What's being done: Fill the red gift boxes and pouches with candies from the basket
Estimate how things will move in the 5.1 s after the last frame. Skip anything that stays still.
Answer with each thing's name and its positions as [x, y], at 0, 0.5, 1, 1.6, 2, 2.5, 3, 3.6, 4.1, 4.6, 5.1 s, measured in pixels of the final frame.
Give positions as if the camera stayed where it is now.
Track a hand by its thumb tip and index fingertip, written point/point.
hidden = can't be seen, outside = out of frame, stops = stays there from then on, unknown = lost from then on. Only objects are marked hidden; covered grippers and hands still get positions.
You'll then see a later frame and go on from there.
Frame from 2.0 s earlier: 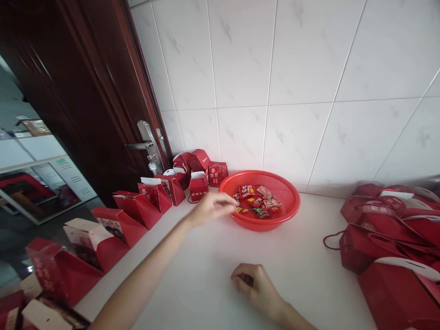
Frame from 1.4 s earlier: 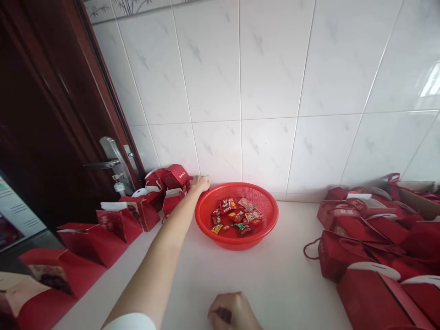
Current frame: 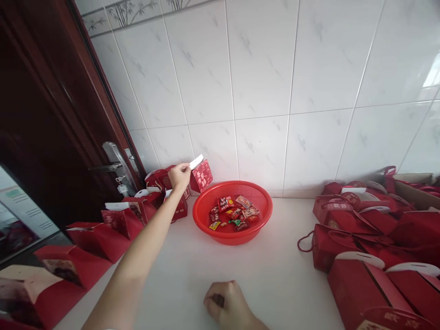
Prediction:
red floral gift pouch: [202, 175] [201, 212] [230, 271] stops
left hand: [188, 168]/[191, 165] [179, 182]/[180, 178] [216, 242]/[221, 241] [211, 225]/[213, 227] [221, 231]/[221, 225] [234, 224]/[228, 224] [244, 234]/[255, 232] [226, 208]/[232, 201] [228, 199]/[228, 198] [229, 198]/[229, 197] [227, 196]/[226, 195]
right hand: [209, 307]/[202, 313] [223, 262]/[222, 268] [255, 265]/[253, 254] [256, 281]/[247, 263] [257, 278]/[248, 262] [256, 278]/[247, 264] stops

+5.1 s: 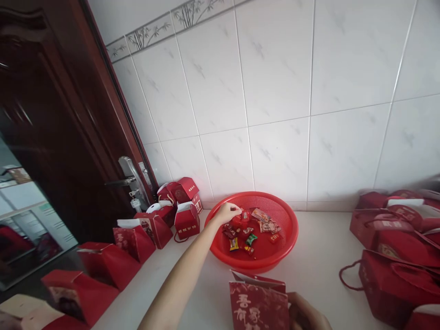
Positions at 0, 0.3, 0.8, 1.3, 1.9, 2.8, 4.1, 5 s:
red snack packet with wedding couple picture: hidden hidden hidden [258, 212] [323, 289] [311, 295] stops
left hand: [243, 210]/[242, 209] [240, 204]/[239, 204] [246, 225]/[242, 226] [263, 217]/[259, 213] [291, 244]/[296, 234] [238, 232]/[237, 229] unknown

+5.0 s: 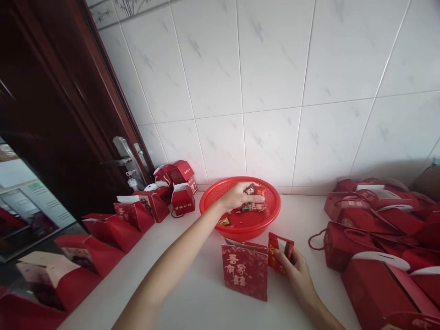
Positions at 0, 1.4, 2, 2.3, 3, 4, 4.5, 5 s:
red snack packet with wedding couple picture: [280, 252] [264, 218] [269, 200] [270, 199] [268, 198] [271, 198] [267, 208] [257, 218]
orange-red candy with gold lettering: [259, 196] [245, 227] [249, 213] [248, 212] [247, 209] [250, 211] [249, 228] [249, 238]
dark red candy with white label: [249, 190] [228, 216] [226, 210] [226, 212] [222, 208] [220, 218] [220, 238] [228, 230]
small pink and red wrapped candy: [256, 207] hidden [228, 230] [229, 230] [226, 225] [228, 219] hidden hidden
left hand: [268, 199]/[262, 197] [255, 219]/[248, 221] [240, 207]/[242, 216] [244, 209]/[241, 220] [239, 203]/[239, 215] [232, 202]/[244, 206] [233, 248]/[241, 247] [239, 253]/[245, 238]
right hand: [275, 246]/[273, 250] [246, 229]/[251, 217] [251, 212]/[253, 201] [254, 208]/[255, 201] [253, 206]/[254, 197] [256, 212]/[260, 201] [253, 229]/[249, 210] [251, 238]/[248, 229]

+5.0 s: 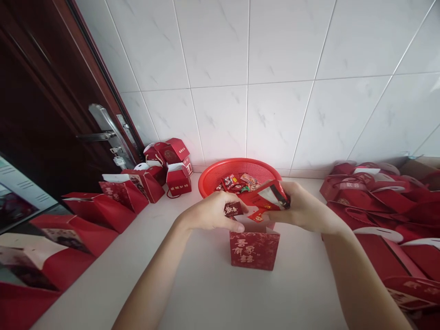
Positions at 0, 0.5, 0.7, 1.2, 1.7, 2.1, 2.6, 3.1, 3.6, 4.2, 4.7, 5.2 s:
red snack packet with wedding couple picture: [267, 196] [272, 186] [273, 183] [265, 186] [288, 174] [292, 173] [286, 173] [287, 174] [286, 174] [286, 175] [285, 176] [283, 178]
dark red candy with white label: [232, 209] [233, 209] [229, 194] [237, 200] [254, 185] [257, 185] [257, 180] [259, 178] [258, 180] [258, 181] [257, 183] [257, 185]
left hand: [245, 230]/[250, 216] [247, 228]/[251, 213] [248, 195]/[253, 192] [234, 169]/[255, 176] [242, 177]/[250, 180] [246, 181]/[254, 177] [250, 193]/[251, 173] [247, 185]/[243, 168] [252, 190]/[249, 177] [251, 189]/[250, 186] [257, 195]/[252, 204] [259, 197]/[254, 209]
right hand: [260, 215]/[257, 207] [259, 199]/[261, 198] [260, 191]/[257, 187] [247, 199]/[245, 184] [265, 186]/[269, 177] [269, 183]/[271, 174] [273, 176]/[270, 170] [268, 181]/[269, 172] [267, 183]/[269, 173] [267, 183]/[267, 175] [266, 185]/[268, 176] [266, 188]/[267, 178]

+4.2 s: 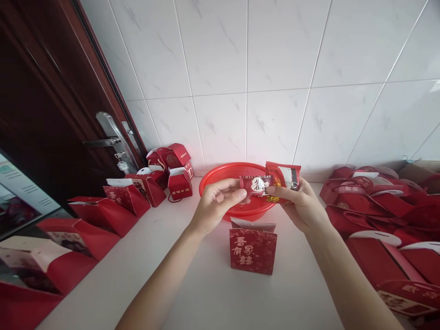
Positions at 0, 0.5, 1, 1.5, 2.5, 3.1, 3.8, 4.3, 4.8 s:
red snack packet with wedding couple picture: [283, 180] [282, 180] [280, 182] [284, 179] [282, 181] [287, 187] [279, 199] [262, 213] [274, 195]
dark red candy with white label: [256, 185] [255, 187] [255, 189] [256, 189] [254, 194] [264, 204] [265, 221] hidden hidden
left hand: [249, 193]/[249, 190] [255, 199]/[251, 208] [257, 200]/[252, 213] [253, 198]/[248, 209] [253, 196]/[247, 206] [242, 219]/[243, 224] [245, 240]/[260, 217] [246, 241]/[254, 219] [246, 232]/[254, 222]
right hand: [264, 187]/[265, 179] [263, 189]/[265, 180] [263, 191]/[265, 182] [267, 187]/[269, 179] [268, 186]/[267, 178] [273, 197]/[275, 191] [272, 214]/[265, 207] [260, 228]/[253, 220] [276, 189]/[271, 185]

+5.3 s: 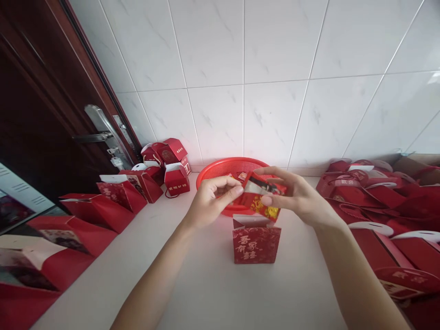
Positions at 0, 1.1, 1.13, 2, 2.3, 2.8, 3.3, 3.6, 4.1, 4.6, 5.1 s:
red snack packet with wedding couple picture: [262, 196] [258, 190] [258, 190] [263, 201] [264, 204] [265, 203] [267, 199] [268, 197] [261, 181] [259, 187] [258, 188]
left hand: [245, 187]/[242, 194] [247, 186]/[248, 199] [247, 186]/[248, 199] [255, 194]/[257, 201] [257, 197]/[260, 201] [257, 197]/[259, 204] [257, 196]/[243, 216] [257, 195]/[241, 214] [248, 184]/[233, 205] [252, 190]/[257, 189] [253, 191]/[255, 195]
right hand: [260, 197]/[254, 177] [266, 180]/[268, 170] [266, 180]/[268, 170] [262, 179]/[259, 183] [262, 178]/[266, 186] [262, 178]/[268, 185] [266, 174]/[272, 181] [269, 172]/[271, 179] [273, 171]/[271, 175] [268, 177]/[270, 177] [267, 179]/[268, 179]

